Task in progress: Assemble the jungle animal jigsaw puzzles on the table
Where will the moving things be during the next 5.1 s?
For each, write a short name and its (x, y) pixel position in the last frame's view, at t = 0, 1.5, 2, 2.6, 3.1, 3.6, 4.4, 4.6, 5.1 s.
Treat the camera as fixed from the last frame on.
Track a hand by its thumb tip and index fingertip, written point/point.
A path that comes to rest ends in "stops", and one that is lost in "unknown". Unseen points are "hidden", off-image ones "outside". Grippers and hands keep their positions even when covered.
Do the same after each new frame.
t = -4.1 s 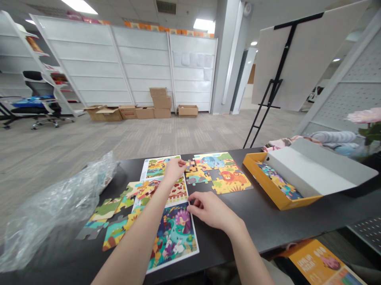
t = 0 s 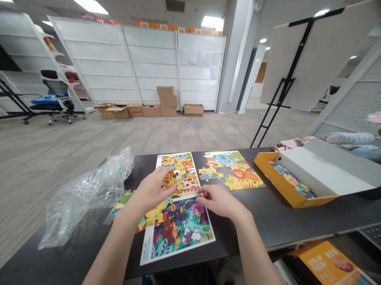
yellow giraffe-pattern puzzle piece: (171, 180) (198, 186) (197, 184) (198, 193) (197, 187) (202, 187) (202, 186) (202, 182) (200, 161)
left hand: (176, 183)/(176, 171) (192, 189)/(192, 185) (190, 185)/(190, 182) (197, 205)/(200, 184) (192, 195)/(196, 180) (194, 191)/(197, 177) (198, 195)/(200, 180) (196, 191)/(198, 176) (196, 165)/(198, 158)
right hand: (199, 199)/(199, 199) (206, 178)/(203, 181) (205, 178)/(202, 177) (205, 186)/(202, 187) (205, 188)/(202, 179) (210, 189)/(205, 184) (210, 188)/(208, 184) (213, 185)/(209, 182) (214, 190)/(211, 187)

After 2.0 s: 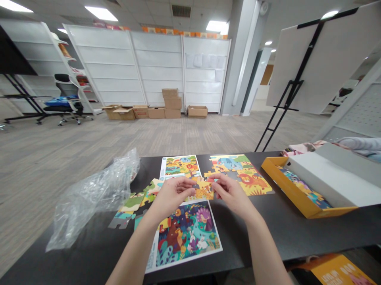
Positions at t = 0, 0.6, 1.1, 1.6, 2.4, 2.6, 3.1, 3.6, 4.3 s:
yellow giraffe-pattern puzzle piece: (204, 189) (205, 198) (203, 191) (208, 192) (209, 191) (209, 187) (206, 164) (209, 168) (212, 168)
left hand: (197, 190)/(196, 187) (204, 211)/(206, 188) (198, 199)/(202, 184) (201, 196)/(203, 181) (205, 200)/(207, 184) (203, 196)/(204, 181) (202, 168)/(204, 161) (207, 171)/(208, 170) (209, 172)/(216, 170)
right hand: (212, 183)/(209, 181) (211, 191)/(208, 192) (212, 193)/(208, 184) (217, 194)/(212, 189) (217, 193)/(214, 189) (220, 191)/(216, 187) (220, 195)/(218, 191) stops

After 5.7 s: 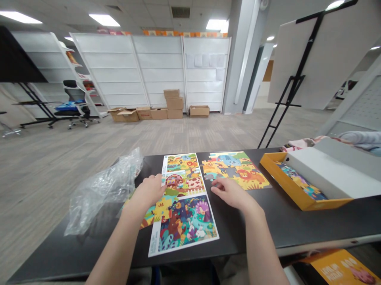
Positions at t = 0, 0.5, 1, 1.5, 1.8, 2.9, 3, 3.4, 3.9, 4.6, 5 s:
cream puzzle piece with green and teal patches: hidden (161, 177) (197, 184) (205, 187) (206, 190) (199, 182) (199, 180) (199, 182) (204, 181) (205, 151) (209, 156)
left hand: (164, 185)/(161, 183) (165, 181)/(162, 168) (199, 193)/(198, 175) (203, 192)/(203, 179) (204, 202)/(207, 181) (196, 188)/(200, 173) (195, 186)/(198, 171) (197, 187)/(199, 173) (200, 188)/(203, 175) (204, 156)/(203, 152) (205, 159)/(206, 158)
right hand: (213, 189)/(213, 188) (214, 189)/(213, 189) (206, 182)/(209, 191) (211, 179)/(212, 186) (211, 180)/(211, 186) (215, 182)/(211, 184) (214, 183)/(211, 187) (210, 183)/(212, 192) (211, 183)/(215, 192) (212, 188)/(213, 192) (211, 189)/(212, 193)

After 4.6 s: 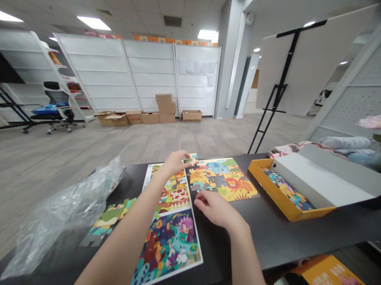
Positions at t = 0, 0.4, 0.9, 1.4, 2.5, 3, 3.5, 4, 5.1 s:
cream puzzle piece with green and teal patches: (191, 159) (196, 164) stops
cream puzzle piece with olive treetop: (111, 215) (111, 215) (111, 215) (111, 215) (111, 215) (111, 215) (111, 215) (111, 215) (120, 209)
left hand: (190, 164)/(189, 159) (192, 167)/(194, 166) (192, 167)/(194, 169) (196, 167)/(198, 168) (141, 190)/(149, 186) (105, 205)/(115, 200) (151, 221)/(153, 205) (149, 211)/(151, 199) (127, 212)/(126, 203)

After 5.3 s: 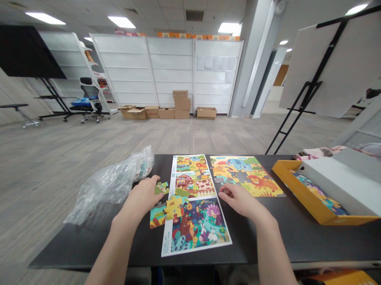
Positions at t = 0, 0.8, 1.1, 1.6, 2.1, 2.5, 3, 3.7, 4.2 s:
cream puzzle piece with olive treetop: (157, 188) (208, 190) (207, 186) (207, 187) (198, 166) (204, 156) (209, 159) stops
left hand: (160, 191)/(160, 181) (206, 203)/(203, 170) (204, 190)/(200, 180) (207, 198)/(211, 179) (198, 176)/(200, 167) (207, 161)/(207, 157) (205, 162)/(209, 161) (206, 162)/(211, 161) (207, 163)/(212, 161)
right hand: (220, 194)/(221, 197) (211, 185)/(215, 193) (211, 186)/(215, 193) (213, 184)/(216, 189) (213, 185)/(213, 186) (211, 194)/(210, 195) stops

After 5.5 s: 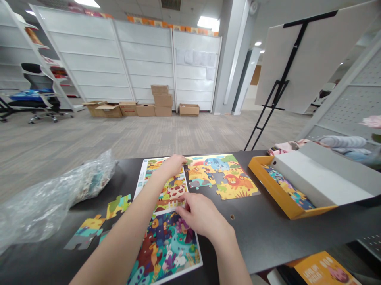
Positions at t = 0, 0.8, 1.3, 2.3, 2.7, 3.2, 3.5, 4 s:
lime green puzzle piece: (118, 206) (118, 206) (118, 206) (126, 203) (116, 203) (175, 211) (189, 214) (197, 210)
left hand: (184, 165)/(189, 165) (181, 163)/(188, 161) (145, 168)/(152, 166) (129, 209)/(131, 194) (123, 199)/(126, 191) (172, 206)/(173, 196) (185, 207)/(189, 198) (192, 224)/(197, 207)
right hand: (179, 208)/(178, 206) (178, 208)/(181, 207) (180, 207)/(181, 208) (181, 207)/(182, 208) (181, 204)/(182, 207) (187, 201)/(186, 205) (193, 206)/(193, 203) (213, 195)/(213, 193)

